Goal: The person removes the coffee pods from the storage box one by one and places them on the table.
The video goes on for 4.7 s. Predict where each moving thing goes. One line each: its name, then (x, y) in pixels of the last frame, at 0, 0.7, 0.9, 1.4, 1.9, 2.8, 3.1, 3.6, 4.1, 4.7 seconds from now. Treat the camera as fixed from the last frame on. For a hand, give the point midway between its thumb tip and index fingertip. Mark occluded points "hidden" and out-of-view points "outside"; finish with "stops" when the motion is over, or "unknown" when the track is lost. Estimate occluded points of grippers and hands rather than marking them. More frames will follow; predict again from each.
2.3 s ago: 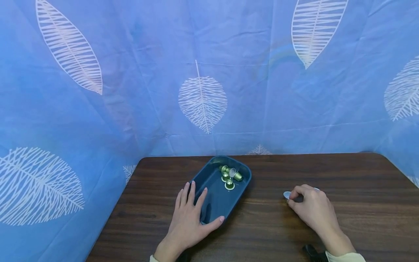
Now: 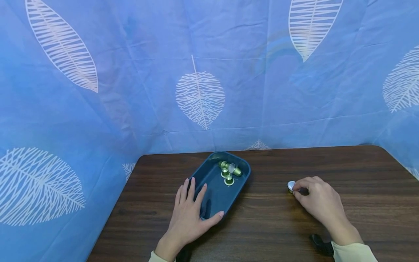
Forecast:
right hand: (298, 192) (274, 186) (259, 183) (234, 179) (235, 180) (235, 174) (235, 176) (237, 181) stops

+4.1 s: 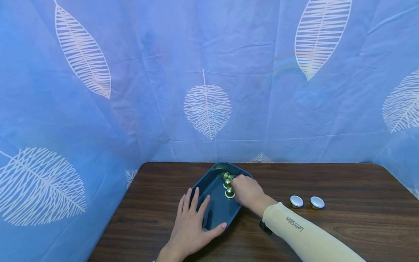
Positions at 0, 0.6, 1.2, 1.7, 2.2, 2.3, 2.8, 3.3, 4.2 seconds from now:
green coffee pod with silver lid: hidden hidden hidden hidden hidden hidden (237, 185) (246, 189) (260, 199)
right hand: (241, 192) (241, 192) (240, 190) (238, 186) (240, 185) (243, 187) (244, 191) (250, 192) (265, 201)

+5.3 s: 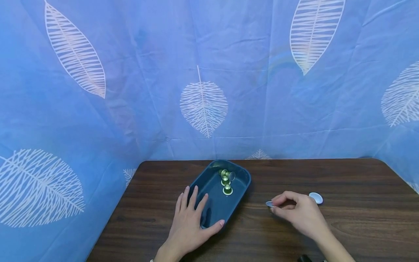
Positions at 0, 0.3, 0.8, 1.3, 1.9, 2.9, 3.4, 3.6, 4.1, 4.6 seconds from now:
green coffee pod with silver lid: (271, 205) (275, 205) (288, 205) (304, 207) (310, 207) (311, 216) stops
right hand: (277, 207) (281, 208) (294, 208) (309, 209) (315, 212) (315, 221) (314, 222) (313, 222) (313, 221) (309, 208)

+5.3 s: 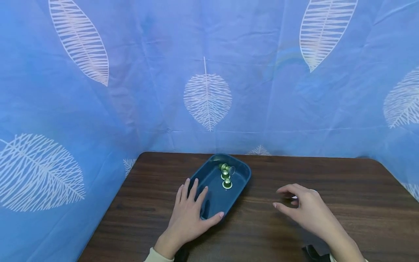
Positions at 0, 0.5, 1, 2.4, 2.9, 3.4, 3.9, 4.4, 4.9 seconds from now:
right hand: (279, 198) (258, 192) (247, 183) (233, 181) (231, 183) (231, 186) (231, 183) (229, 185) (229, 186)

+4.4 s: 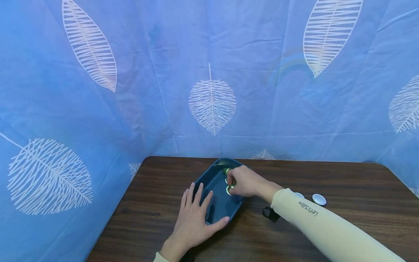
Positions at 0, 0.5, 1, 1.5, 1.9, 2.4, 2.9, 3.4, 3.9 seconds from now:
green coffee pod with silver lid: (230, 190) (232, 191) (235, 189) (239, 194) (241, 195) (240, 196) (248, 192) (257, 201) (260, 204)
right hand: (234, 189) (233, 191) (237, 191) (240, 196) (241, 197) (242, 197) (253, 194) (263, 205) (266, 207)

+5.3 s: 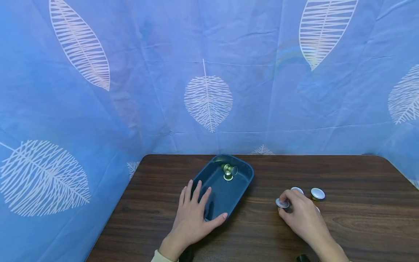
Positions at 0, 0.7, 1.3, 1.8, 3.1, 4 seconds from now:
right hand: (284, 207) (290, 213) (294, 213) (286, 205) (248, 186) (238, 182)

